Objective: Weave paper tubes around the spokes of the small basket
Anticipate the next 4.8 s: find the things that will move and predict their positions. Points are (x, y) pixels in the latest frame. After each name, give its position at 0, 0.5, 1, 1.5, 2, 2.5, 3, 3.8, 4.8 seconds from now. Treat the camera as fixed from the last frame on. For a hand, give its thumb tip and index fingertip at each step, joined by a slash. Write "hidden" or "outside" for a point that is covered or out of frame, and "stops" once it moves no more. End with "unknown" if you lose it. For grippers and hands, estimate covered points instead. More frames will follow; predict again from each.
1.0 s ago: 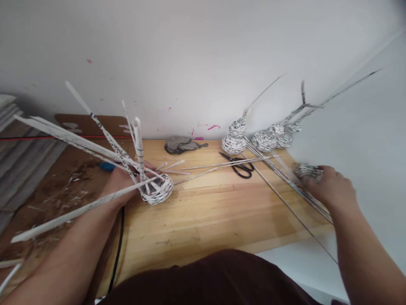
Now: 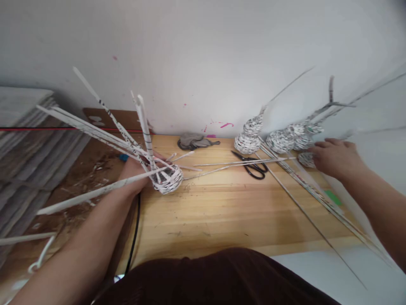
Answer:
small woven paper basket with long spokes: (167, 179) (164, 176) (171, 196) stops
woven paper gourd: (311, 158) (301, 155) stops
long rolled paper tube: (238, 164) (245, 164) (248, 170) (245, 171) (244, 174) (241, 171) (240, 178) (239, 179) (239, 172)
left hand: (169, 164)/(163, 162) (165, 160)/(158, 159) (178, 176)/(177, 176) (180, 172)/(177, 167) (179, 168)/(173, 168) (179, 166)/(173, 165) (178, 165)/(174, 165) (178, 164)/(175, 165) (177, 161)/(176, 164)
right hand: (315, 155)/(308, 151) (182, 181)/(184, 178) (187, 163)/(185, 166) (183, 167)/(183, 169) (185, 168)/(183, 168) (187, 168)/(179, 166) (185, 168)/(179, 165) (185, 168)/(175, 162) (186, 172)/(171, 169)

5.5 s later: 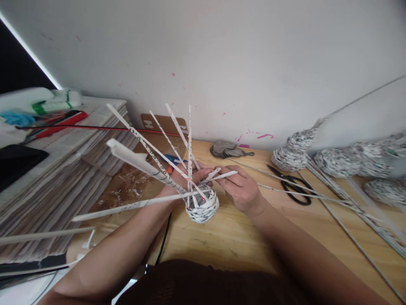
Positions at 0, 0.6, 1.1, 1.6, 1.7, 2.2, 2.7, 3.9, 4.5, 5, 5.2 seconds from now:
small woven paper basket with long spokes: (202, 205) (207, 203) (207, 203) (206, 205) (205, 204) (206, 202) (206, 202) (195, 192) (178, 238) (148, 242) (142, 233)
long rolled paper tube: (289, 191) (290, 195) (290, 192) (289, 193) (289, 194) (291, 202) (291, 198) (292, 201) stops
left hand: (216, 172)/(211, 174) (213, 170)/(210, 172) (211, 171)/(210, 173) (214, 174)/(211, 175) (214, 173)/(210, 176) (216, 174)/(212, 169) (213, 171)/(208, 172) (198, 161)/(198, 164) (177, 212)/(178, 210) (140, 222)/(148, 216) (132, 215)/(137, 209)
right hand: (221, 184)/(207, 177) (219, 177)/(215, 175) (223, 181)/(216, 176) (222, 181)/(218, 179) (222, 181)/(215, 178) (219, 175)/(216, 174) (222, 179)/(214, 177) (233, 187)/(228, 191) (188, 254)/(182, 219) (182, 194)/(173, 179) (186, 189)/(173, 175)

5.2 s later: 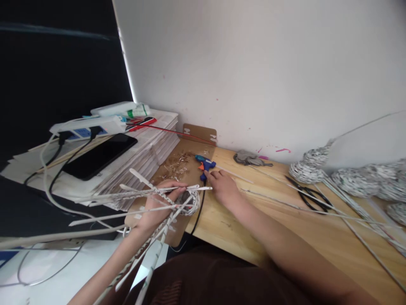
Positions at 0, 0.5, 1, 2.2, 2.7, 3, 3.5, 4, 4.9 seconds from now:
small woven paper basket with long spokes: (189, 202) (191, 203) (190, 195) (240, 183) (237, 182) (239, 181) (238, 182) (237, 182) (227, 182)
left hand: (185, 187)/(186, 186) (189, 188)/(189, 186) (188, 180)/(187, 180) (243, 172)/(239, 171) (243, 171)/(238, 169) (241, 169)/(237, 170) (241, 171)/(238, 171) (238, 171)/(238, 170) (230, 171)/(229, 171)
right hand: (214, 183)/(204, 171) (213, 178)/(206, 170) (213, 177)/(211, 178) (247, 172)/(241, 172) (247, 173)/(239, 172) (251, 176)/(244, 168) (248, 182)/(242, 169) (248, 183)/(245, 170) (240, 181)/(237, 170)

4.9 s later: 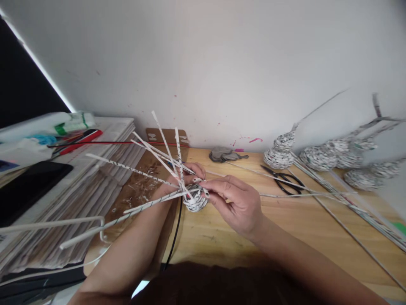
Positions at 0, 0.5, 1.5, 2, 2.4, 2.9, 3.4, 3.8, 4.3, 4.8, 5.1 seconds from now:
small woven paper basket with long spokes: (196, 197) (195, 200) (186, 189) (181, 163) (184, 172) (187, 172) (190, 172) (191, 172) (197, 178) (198, 181) (198, 182)
blue hot glue gun: hidden hidden hidden hidden hidden (246, 165) (326, 149) (253, 176) (244, 179) (243, 183) (241, 184)
left hand: (199, 181)/(200, 179) (202, 183)/(202, 183) (188, 176)/(189, 174) (175, 152)/(171, 151) (180, 158)/(178, 157) (184, 160)/(182, 159) (188, 161)/(187, 161) (189, 161)/(189, 161) (198, 166)/(196, 166) (199, 168)/(199, 167) (201, 169)/(199, 168)
right hand: (209, 194)/(201, 185) (210, 195)/(201, 193) (218, 176)/(213, 178) (168, 177)/(171, 167) (178, 162)/(180, 173) (235, 173)/(226, 170) (306, 158)/(286, 158) (247, 187)/(238, 189) (239, 191)/(231, 188) (237, 193)/(237, 195) (237, 195)/(238, 195)

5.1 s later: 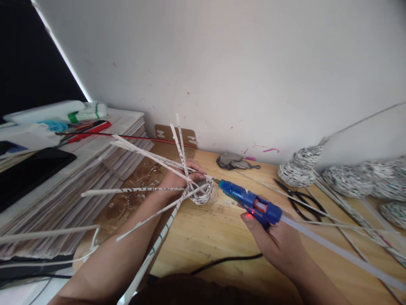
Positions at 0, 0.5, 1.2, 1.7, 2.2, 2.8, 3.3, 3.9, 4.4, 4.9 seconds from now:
blue hot glue gun: (251, 202) (247, 206) (257, 205) (256, 194) (255, 195) (252, 195) (255, 193) (263, 200) (259, 205) (249, 212)
left hand: (206, 176)/(204, 174) (206, 176)/(205, 176) (203, 172)/(201, 171) (207, 177)/(204, 176) (204, 175)/(204, 175) (205, 178)/(205, 178) (204, 179)/(204, 179) (205, 178)/(203, 178) (207, 179)/(205, 180) (208, 182)/(206, 183)
right hand: (244, 214)/(246, 214) (241, 215)/(243, 213) (246, 217)/(249, 219) (254, 204)/(241, 213) (253, 207)/(241, 217) (252, 204)/(242, 216) (254, 199)/(246, 213) (252, 212)/(244, 210) (249, 216)/(247, 219) (243, 222)/(246, 222)

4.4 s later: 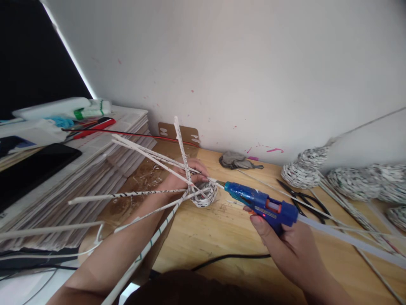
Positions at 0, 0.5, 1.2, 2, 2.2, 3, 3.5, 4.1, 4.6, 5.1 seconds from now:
blue hot glue gun: (262, 205) (252, 212) (258, 209) (251, 206) (252, 207) (255, 210) (259, 208) (261, 207) stops
right hand: (253, 216)/(250, 219) (246, 221)/(248, 222) (253, 222)/(257, 226) (246, 218)/(248, 221) (246, 217)/(248, 218) (251, 219)/(261, 228) (254, 220)/(261, 229) (255, 216)/(262, 229) (255, 217)/(261, 228) (256, 215)/(265, 231)

